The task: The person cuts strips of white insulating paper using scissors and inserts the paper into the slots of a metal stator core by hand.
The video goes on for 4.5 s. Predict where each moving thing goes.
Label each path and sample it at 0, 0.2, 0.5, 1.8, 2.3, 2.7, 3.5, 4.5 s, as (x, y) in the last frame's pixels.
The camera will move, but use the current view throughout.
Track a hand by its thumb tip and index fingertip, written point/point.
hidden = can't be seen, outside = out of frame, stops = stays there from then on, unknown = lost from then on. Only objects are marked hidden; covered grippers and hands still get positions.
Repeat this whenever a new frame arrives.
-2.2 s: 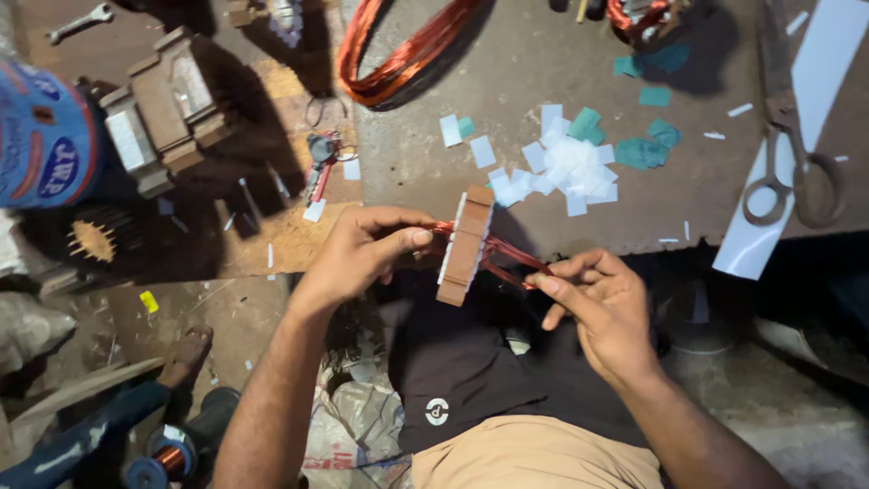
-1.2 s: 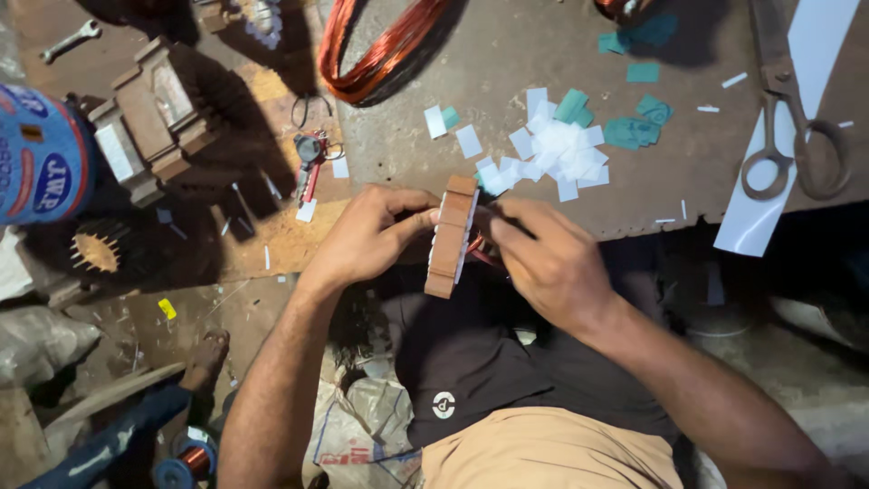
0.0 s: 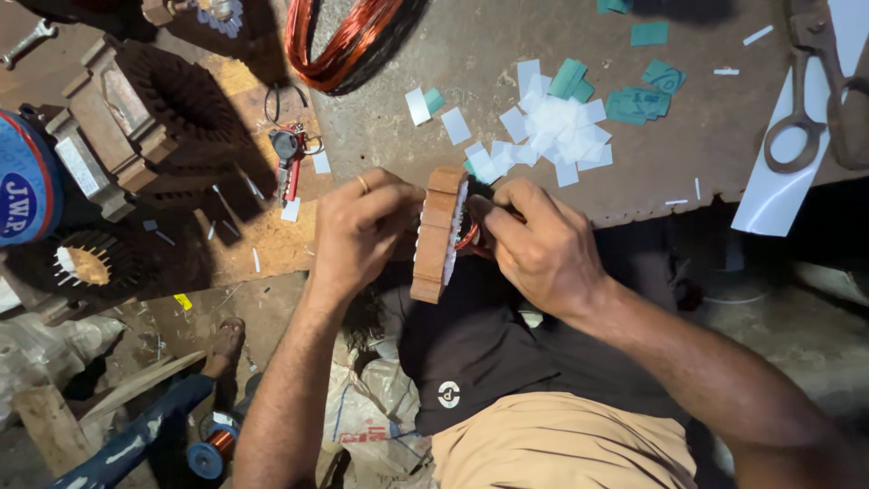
small copper wire coil: (471, 234) (472, 233) (485, 236) (472, 218) (511, 241) (513, 238) (470, 231) (458, 222)
left hand: (413, 209)/(419, 193) (420, 197)/(427, 167) (414, 209)/(450, 155) (420, 204)/(430, 181) (455, 207)/(472, 164) (475, 215)/(473, 167) (457, 223)/(453, 170) (427, 234)/(412, 226)
right hand: (500, 226)/(488, 215) (500, 229)/(487, 211) (517, 231)/(508, 216) (498, 270)/(488, 258) (559, 270)/(546, 260) (583, 264)/(561, 251) (542, 217)/(519, 211) (494, 276)/(476, 259)

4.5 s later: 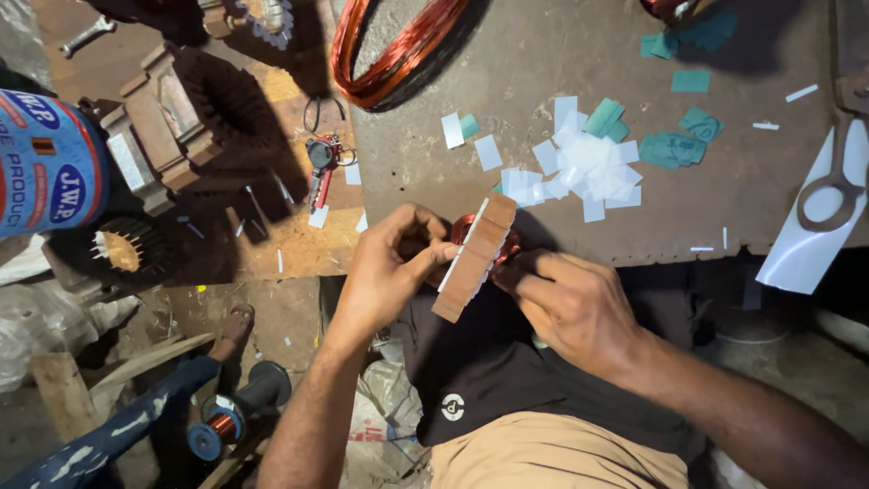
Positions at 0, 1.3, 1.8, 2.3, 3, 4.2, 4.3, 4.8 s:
small copper wire coil: (489, 239) (474, 218) (475, 221) (468, 228) (456, 237) (465, 230) stops
left hand: (457, 248)/(441, 237) (465, 253)/(475, 238) (466, 255)/(472, 239) (462, 256)/(464, 243) (452, 254)/(450, 244) (465, 251)/(454, 239) (469, 252)/(456, 226) (463, 249)/(481, 211)
right hand: (521, 297)/(505, 279) (512, 290)/(512, 278) (509, 281)/(517, 273) (502, 282)/(504, 266) (500, 279)/(499, 252) (522, 286)/(508, 277) (522, 286)/(506, 280) (516, 287)/(494, 280)

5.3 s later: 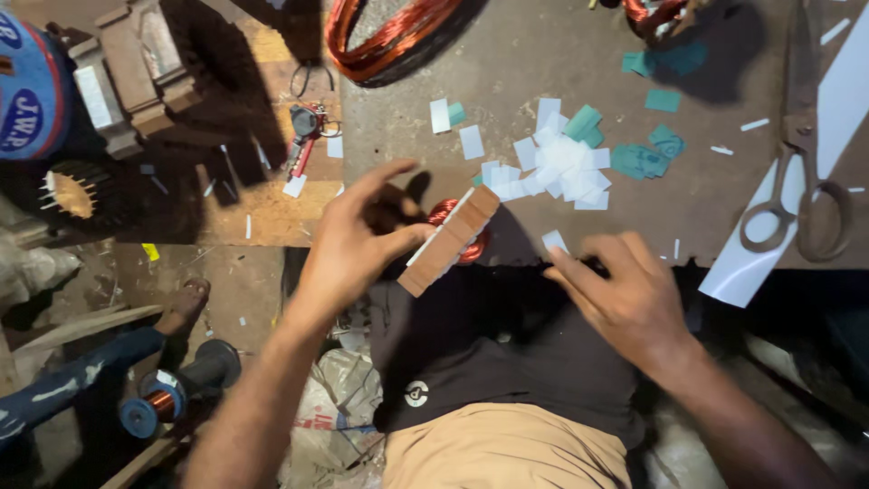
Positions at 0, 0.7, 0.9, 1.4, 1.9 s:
small white insulating paper piece: (554, 243) (496, 337) (490, 344) (463, 269) (456, 273)
left hand: (421, 234)/(411, 183) (489, 339)/(491, 328) (466, 334)/(467, 332) (401, 232)/(395, 219) (436, 241)/(436, 218)
right hand: (553, 278)/(560, 242) (509, 342)/(510, 325) (502, 340)/(505, 327) (473, 275)/(478, 262) (486, 281)/(472, 264)

